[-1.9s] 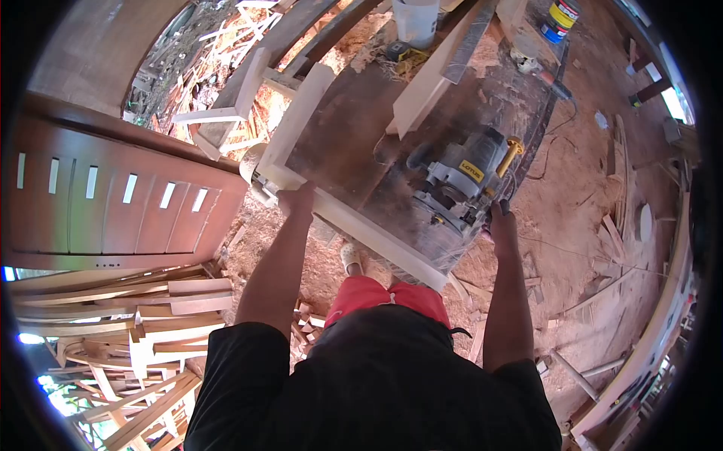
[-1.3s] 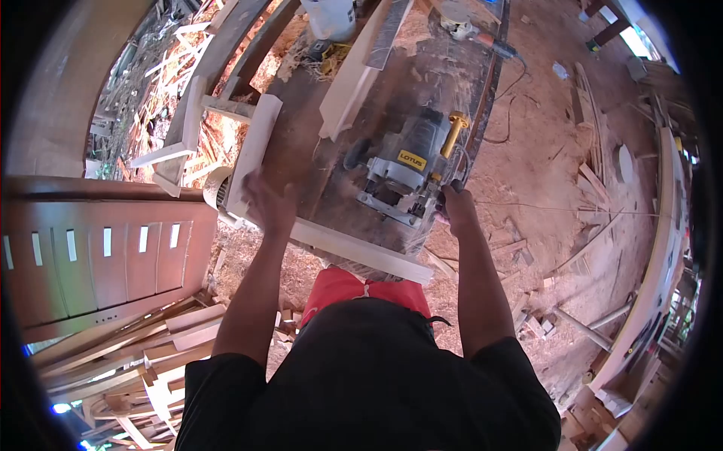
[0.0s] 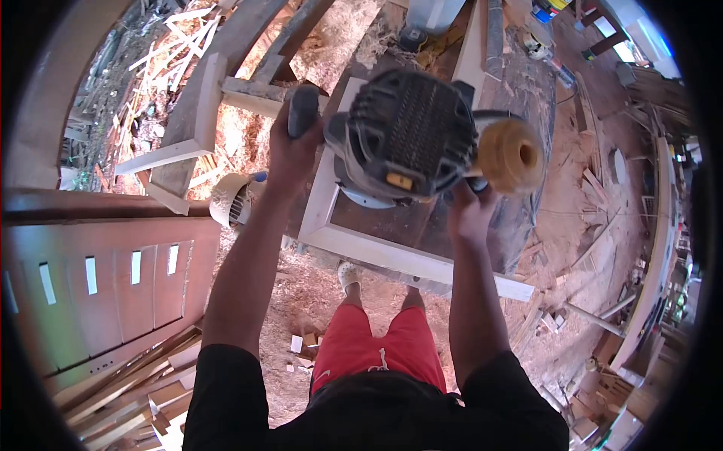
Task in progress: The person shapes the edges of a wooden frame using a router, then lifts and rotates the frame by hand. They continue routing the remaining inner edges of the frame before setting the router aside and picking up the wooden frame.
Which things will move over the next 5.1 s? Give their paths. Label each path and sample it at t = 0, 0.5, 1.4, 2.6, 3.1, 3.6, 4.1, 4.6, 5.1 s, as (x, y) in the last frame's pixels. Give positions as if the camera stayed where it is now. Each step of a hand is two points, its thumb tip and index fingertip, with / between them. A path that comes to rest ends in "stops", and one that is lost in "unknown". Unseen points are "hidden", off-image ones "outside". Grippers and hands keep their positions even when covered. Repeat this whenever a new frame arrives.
grey and yellow Lotus plunge router: (403, 138) (391, 92) (381, 115) (371, 127) (377, 110) (378, 100) (376, 93) stops
left hand: (326, 118)/(320, 107) (324, 74)/(321, 73) (324, 72)/(333, 71) (348, 98)/(352, 100) (350, 84)/(352, 87) (354, 85)/(347, 79) (352, 83)/(344, 78) stops
right hand: (454, 176)/(469, 150) (441, 119)/(451, 105) (441, 104)/(438, 90) (447, 88)/(442, 90) (449, 74)/(442, 80) (448, 63)/(443, 66) (446, 58)/(442, 58) (438, 54)/(433, 55) (441, 68)/(438, 66)

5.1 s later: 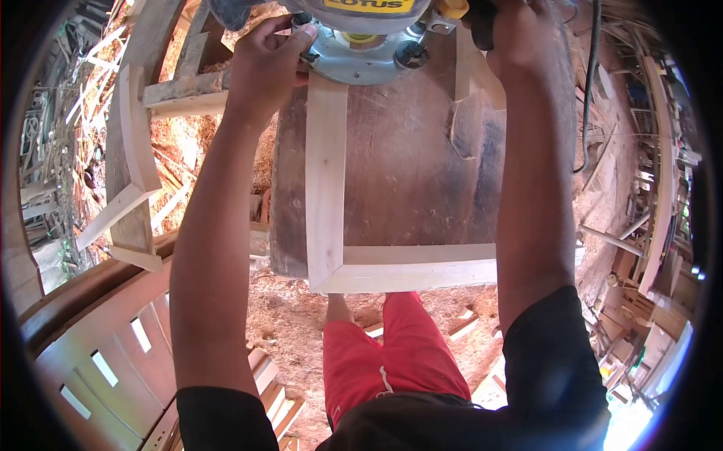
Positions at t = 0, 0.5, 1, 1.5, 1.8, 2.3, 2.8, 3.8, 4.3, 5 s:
grey and yellow Lotus plunge router: (364, 27) (362, 44) (361, 103) (352, 182) (351, 231) (351, 274) (352, 290) (346, 302) stops
left hand: (314, 31)/(301, 25) (312, 46)/(296, 37) (300, 97)/(298, 81) (290, 158)/(285, 136) (292, 208)/(288, 180) (292, 243)/(292, 217) (292, 255)/(292, 228) (299, 260)/(298, 243) (300, 262)/(298, 247) (292, 265)/(298, 234)
right hand: outside (493, 14)/(495, 18) (508, 86)/(511, 93) (498, 179)/(502, 193) (487, 236)/(492, 252) (478, 288)/(475, 303) (472, 312)/(464, 320) (465, 326)/(463, 336) (464, 329)/(461, 337) (465, 334)/(458, 342)

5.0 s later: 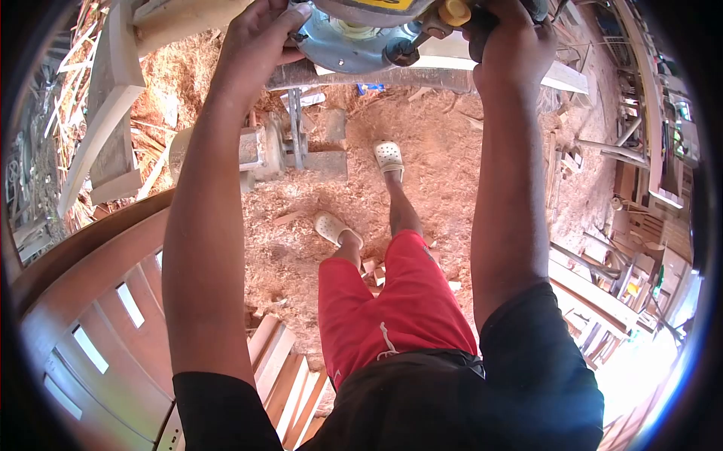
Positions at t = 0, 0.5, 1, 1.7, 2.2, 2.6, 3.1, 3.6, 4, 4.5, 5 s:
grey and yellow Lotus plunge router: (364, 20) outside outside outside outside outside outside outside outside outside outside
left hand: (295, 7)/(299, 8) (299, 1)/(294, 4) outside outside outside outside outside outside outside outside outside
right hand: outside/(500, 5) outside outside outside outside outside outside outside outside outside outside

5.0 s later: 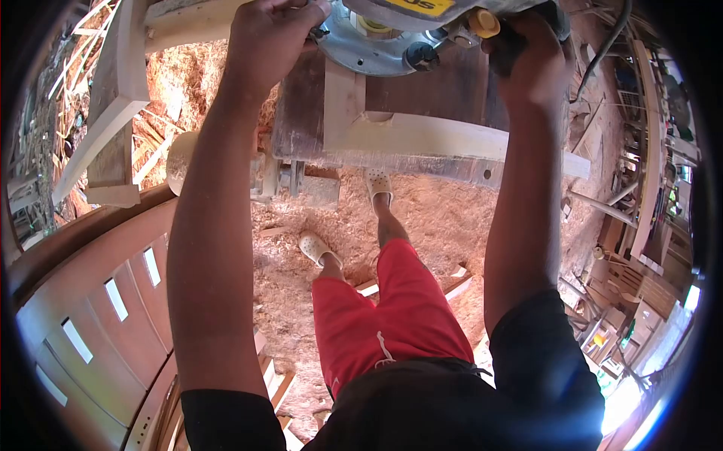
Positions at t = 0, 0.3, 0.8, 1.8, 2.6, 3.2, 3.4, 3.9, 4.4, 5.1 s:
grey and yellow Lotus plunge router: (390, 23) (401, 54) (400, 54) outside outside outside outside outside outside outside
L-shaped pale wooden frame: (398, 135) (398, 135) (399, 132) (399, 140) (399, 143) (402, 141) (402, 142) (401, 139) (403, 135) (440, 132)
left hand: (324, 7)/(322, 6) (320, 47)/(318, 41) (369, 96)/(345, 68) (366, 94)/(323, 48) (367, 95)/(323, 39) (366, 93)/(327, 34) (366, 92)/(334, 39) (368, 91)/(329, 34) (388, 103)/(322, 50) outside
right hand: (524, 20)/(519, 8) (526, 58)/(524, 42) (530, 48)/(525, 22) outside outside outside outside outside outside outside

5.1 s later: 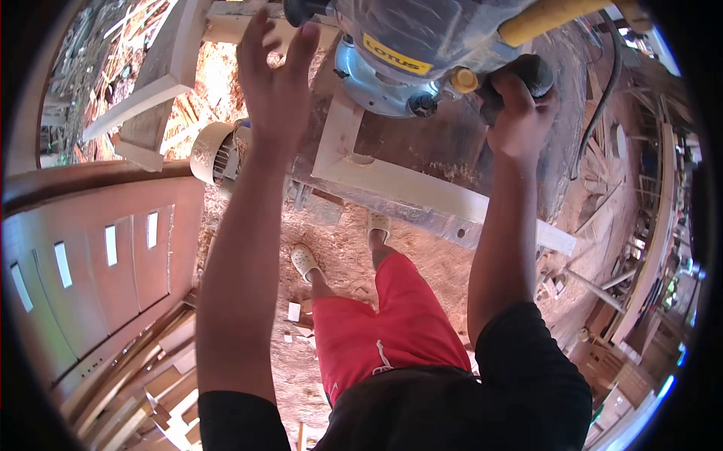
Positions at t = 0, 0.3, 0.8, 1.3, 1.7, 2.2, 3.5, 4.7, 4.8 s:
grey and yellow Lotus plunge router: (416, 45) (423, 38) (431, 107) (396, 153) (394, 158) (379, 158) (444, 177) (558, 211) (560, 211)
left hand: (312, 28)/(270, 15) (316, 4)/(314, 12) (296, 147)/(279, 149) (277, 162)/(278, 155) (356, 192)/(349, 185) (343, 187)/(337, 181) (410, 203)/(403, 204) (529, 246)/(523, 238) (533, 248)/(526, 240)
right hand: (503, 74)/(503, 70) (506, 72)/(504, 61) (503, 105)/(497, 79) (481, 94)/(477, 78) (482, 83)/(478, 74) (443, 66)/(440, 56) (520, 112)/(523, 113) (597, 178)/(598, 167) (599, 180)/(599, 171)

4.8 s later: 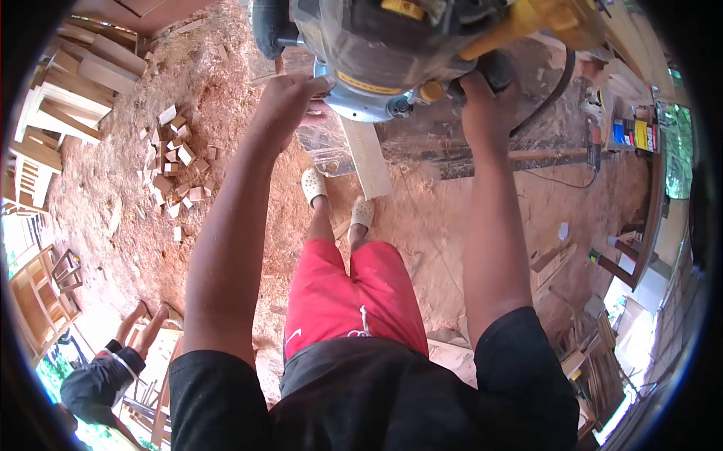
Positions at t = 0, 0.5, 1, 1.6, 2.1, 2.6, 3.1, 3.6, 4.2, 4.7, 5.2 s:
grey and yellow Lotus plunge router: (382, 52) (401, 131) (397, 202) (398, 217) (399, 223) (399, 226) (398, 232) (403, 234) (409, 237) (414, 226) (417, 213)
left hand: (324, 82)/(329, 87) (344, 141)/(345, 141) (352, 163)/(354, 159) (349, 164)/(353, 159) (351, 166)/(356, 160) (351, 169)/(356, 165) (349, 171)/(351, 175) (348, 172)/(351, 174) (353, 175)/(355, 173) (354, 173)/(355, 170) (353, 169)/(351, 165)
right hand: (464, 69)/(470, 61) (487, 145)/(487, 143) (489, 198)/(485, 189) (486, 225)/(490, 210) (479, 240)/(485, 225) (477, 245)/(484, 230) (471, 254)/(474, 245) (472, 258)/(474, 252) (466, 266)/(468, 256) (473, 248)/(479, 241) (480, 226)/(486, 220)

